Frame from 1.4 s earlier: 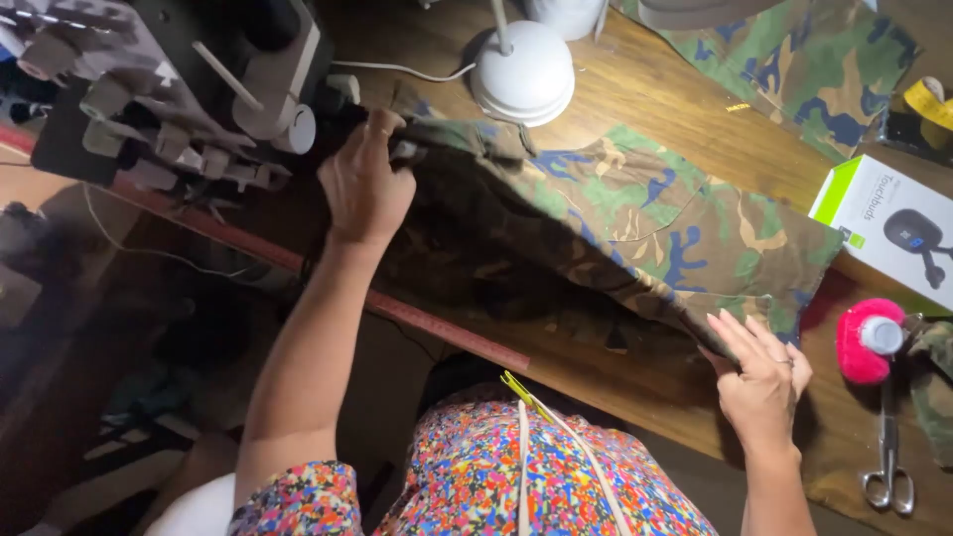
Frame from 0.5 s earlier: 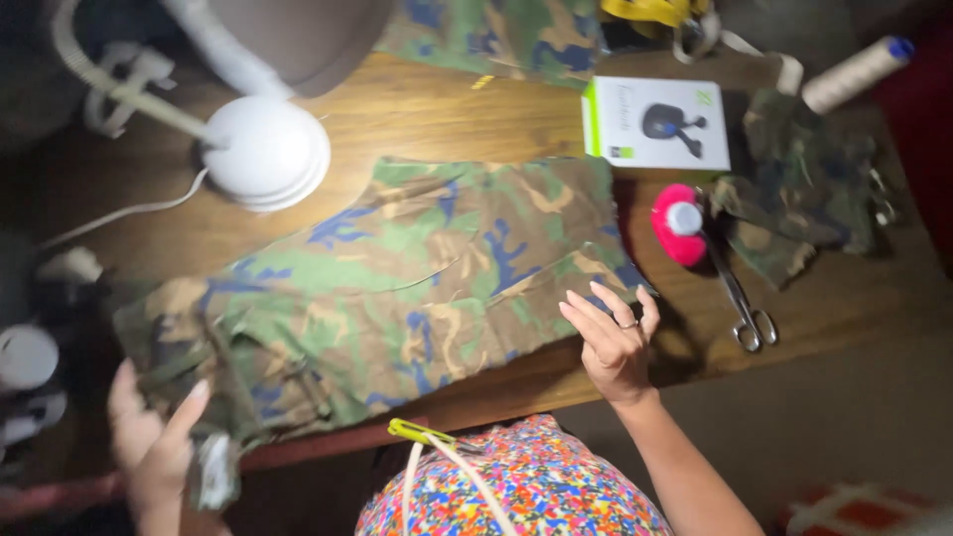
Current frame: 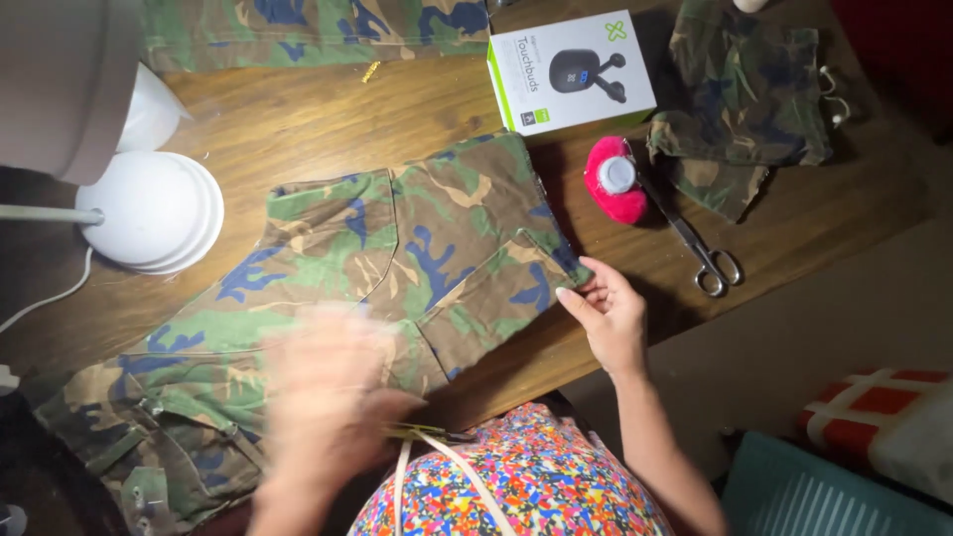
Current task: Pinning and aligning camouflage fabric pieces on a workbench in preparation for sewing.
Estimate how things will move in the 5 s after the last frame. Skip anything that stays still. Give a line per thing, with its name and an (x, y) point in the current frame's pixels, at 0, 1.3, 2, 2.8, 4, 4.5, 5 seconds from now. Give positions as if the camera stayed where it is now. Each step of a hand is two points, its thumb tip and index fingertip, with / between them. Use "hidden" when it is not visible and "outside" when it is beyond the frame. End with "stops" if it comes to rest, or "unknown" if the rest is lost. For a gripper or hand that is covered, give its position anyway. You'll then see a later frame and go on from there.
camouflage shorts: (335, 305) (310, 297) (266, 304) (269, 319) (269, 322) (277, 318) (272, 311)
left hand: (405, 406)/(386, 342) (431, 220)/(448, 198) (436, 302)/(439, 207) (433, 304)/(409, 280) (450, 280)/(451, 253) (433, 296)/(433, 255) (453, 288)/(445, 272)
right hand: (563, 292)/(582, 259) (499, 263)/(510, 217) (434, 277)/(439, 205) (439, 308)/(442, 230) (441, 291)/(454, 272) (499, 290)/(500, 280) (495, 298)/(502, 293)

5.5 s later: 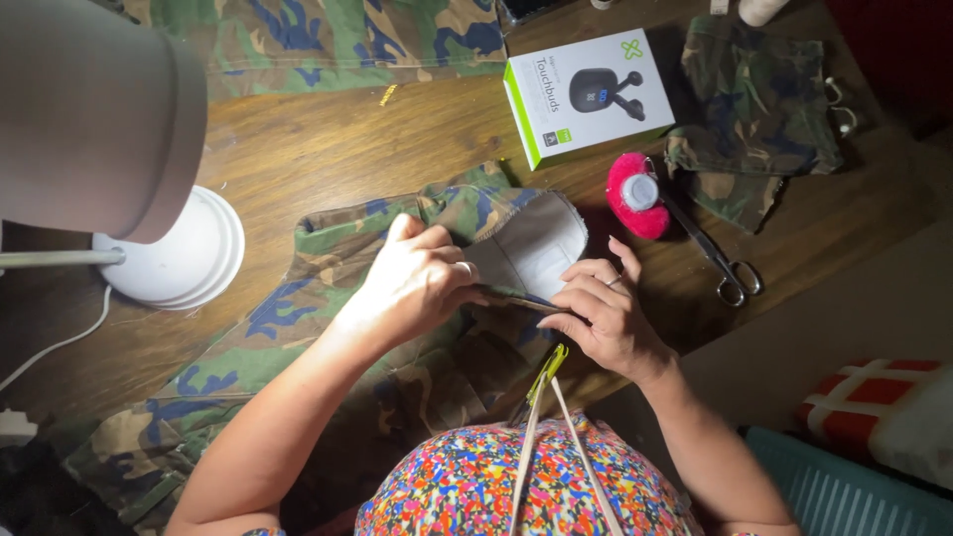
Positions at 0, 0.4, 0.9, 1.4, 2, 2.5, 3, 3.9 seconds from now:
camouflage shorts: (328, 335) (340, 349) (341, 386) (341, 385) (331, 384) (340, 380) (333, 382) (334, 416)
pink pincushion: (637, 195) (637, 195) (637, 195) (637, 195) (641, 198) (633, 194) (654, 168) hidden
left hand: (487, 306)/(466, 290) (526, 364)/(499, 377) (489, 335)/(504, 338) (466, 311)/(486, 314) (483, 309)/(488, 308) (477, 300)/(495, 307) (449, 278)/(466, 292) (358, 410)/(390, 399)
right hand: (535, 318)/(552, 306) (541, 311)/(520, 310) (524, 375)/(512, 361) (535, 318)/(536, 304) (629, 217)/(627, 190) (625, 201)/(627, 189) (634, 201)/(653, 197) (409, 169)/(382, 171)

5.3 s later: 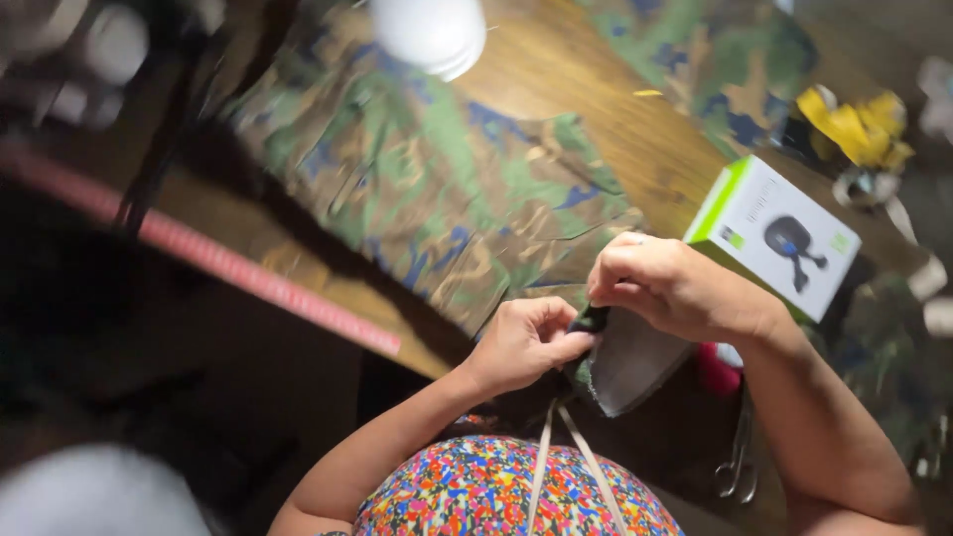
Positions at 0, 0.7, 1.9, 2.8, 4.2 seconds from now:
camouflage shorts: (447, 208) (456, 206) (440, 189) (446, 192) (450, 196)
left hand: (588, 341)/(582, 335) (557, 334)/(561, 312) (559, 294)/(557, 285) stops
right hand: (592, 294)/(606, 300) (617, 236)/(614, 228) (566, 268)/(551, 226) (547, 257)/(543, 253) (542, 275)/(541, 271)

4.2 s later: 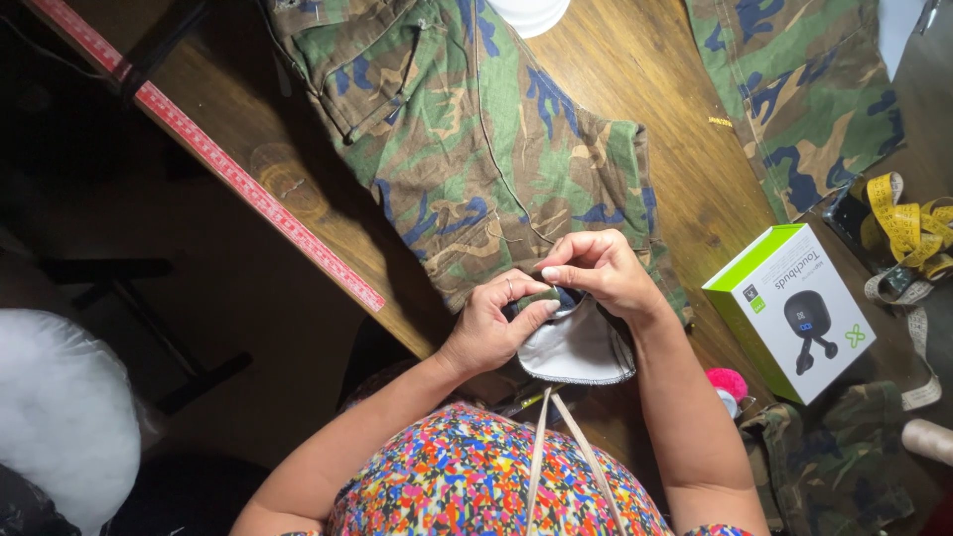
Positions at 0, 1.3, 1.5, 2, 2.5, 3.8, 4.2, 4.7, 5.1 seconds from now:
camouflage shorts: (476, 164) (508, 182) (513, 185) (530, 165) (520, 162) (540, 156) (535, 147) (524, 138) (523, 138)
pink pincushion: (725, 389) (725, 389) (725, 389) (725, 389) (725, 389) (725, 389) (725, 402) (698, 387) (714, 377)
left hand: (551, 302)/(555, 295) (634, 438)/(612, 418) (609, 472)/(603, 452) (575, 405)/(607, 386) (515, 264)/(539, 257) (584, 295)/(596, 289) (582, 291)/(587, 278) (588, 294)/(586, 275) (583, 299)/(582, 277)
right hand: (546, 277)/(546, 272) (741, 311)/(735, 296) (729, 356)/(768, 317) (590, 411)/(643, 427) (550, 310)/(565, 307) (586, 308)/(603, 304) (681, 381)/(787, 419) (719, 425)/(718, 434) (700, 390)/(718, 395)

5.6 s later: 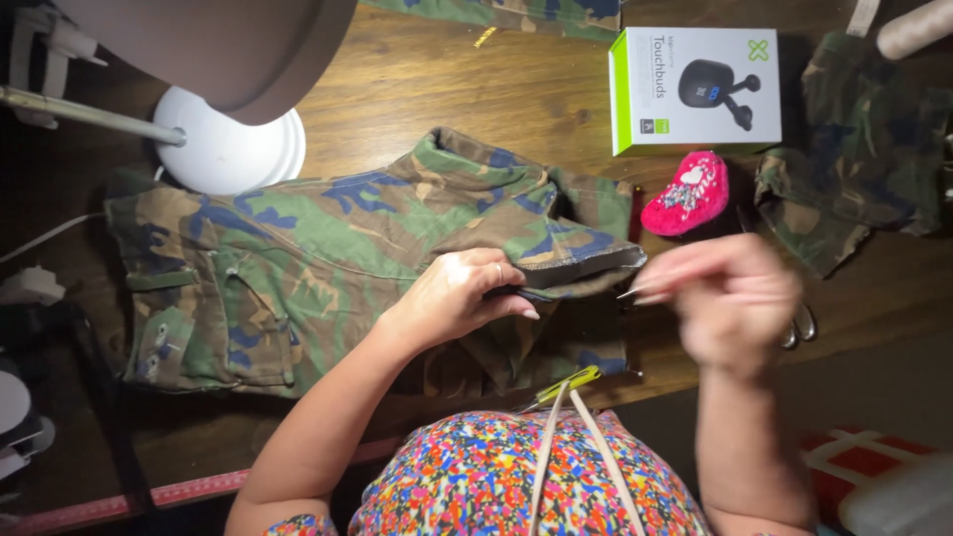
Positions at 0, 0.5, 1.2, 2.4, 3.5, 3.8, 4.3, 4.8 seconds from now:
sewing pin: (630, 293) (533, 301) hidden hidden hidden hidden hidden hidden
left hand: (532, 312)/(519, 286) (517, 306)/(529, 289) (524, 309)/(517, 307) (510, 308)/(514, 298) (510, 305)/(507, 290) (510, 308)/(510, 297) (504, 270)/(495, 260) (495, 265)/(492, 247)
right hand: (670, 269)/(674, 278) (536, 288)/(555, 292) (516, 321)/(528, 321) (519, 332)/(531, 326) (521, 331)/(523, 320) (519, 323)/(524, 318) (566, 236)/(567, 229) (545, 232)/(533, 191)

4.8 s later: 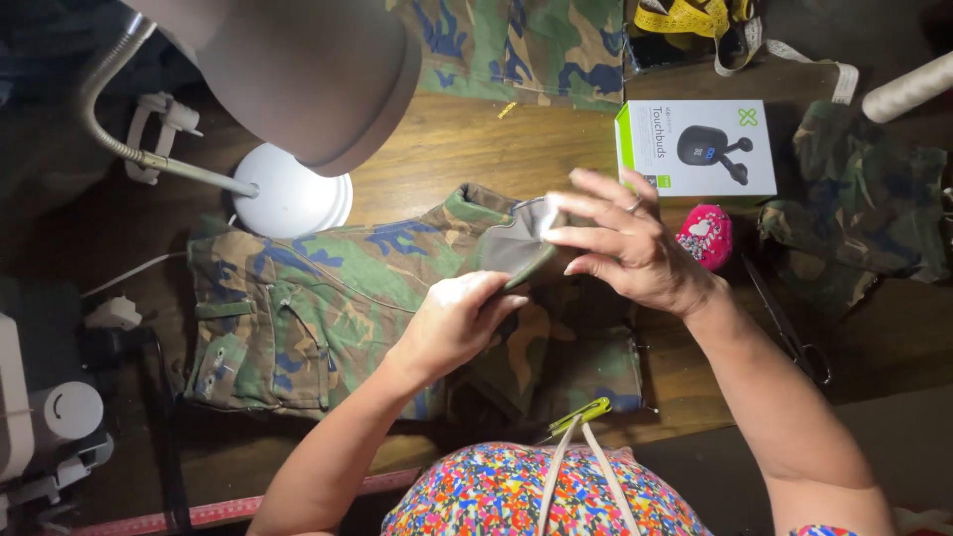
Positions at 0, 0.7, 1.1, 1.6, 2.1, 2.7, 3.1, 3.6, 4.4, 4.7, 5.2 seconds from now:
camouflage shorts: (417, 305) (415, 308) (418, 304) (413, 304) (412, 296) (410, 303) (408, 307) (404, 306) (389, 305) stops
pink pincushion: (704, 237) (704, 237) (704, 237) (704, 237) (704, 237) (690, 240) (688, 251) (695, 254) (679, 253) stops
left hand: (516, 302)/(514, 286) (530, 309)/(520, 284) (555, 311)/(537, 296) (523, 289)/(527, 287) (520, 290)/(520, 294) (522, 294)/(518, 290) (524, 291)/(521, 293) (521, 288)/(521, 289) (537, 307)/(531, 303) stops
right hand: (561, 272)/(549, 236) (539, 277)/(535, 267) (553, 274)/(553, 262) (696, 172)/(692, 172) (693, 257)/(701, 240) (697, 258)/(706, 250) (703, 238)/(715, 237) (707, 242)/(713, 245) (538, 268)/(546, 270) (531, 267)/(539, 272) (536, 282)/(545, 283)

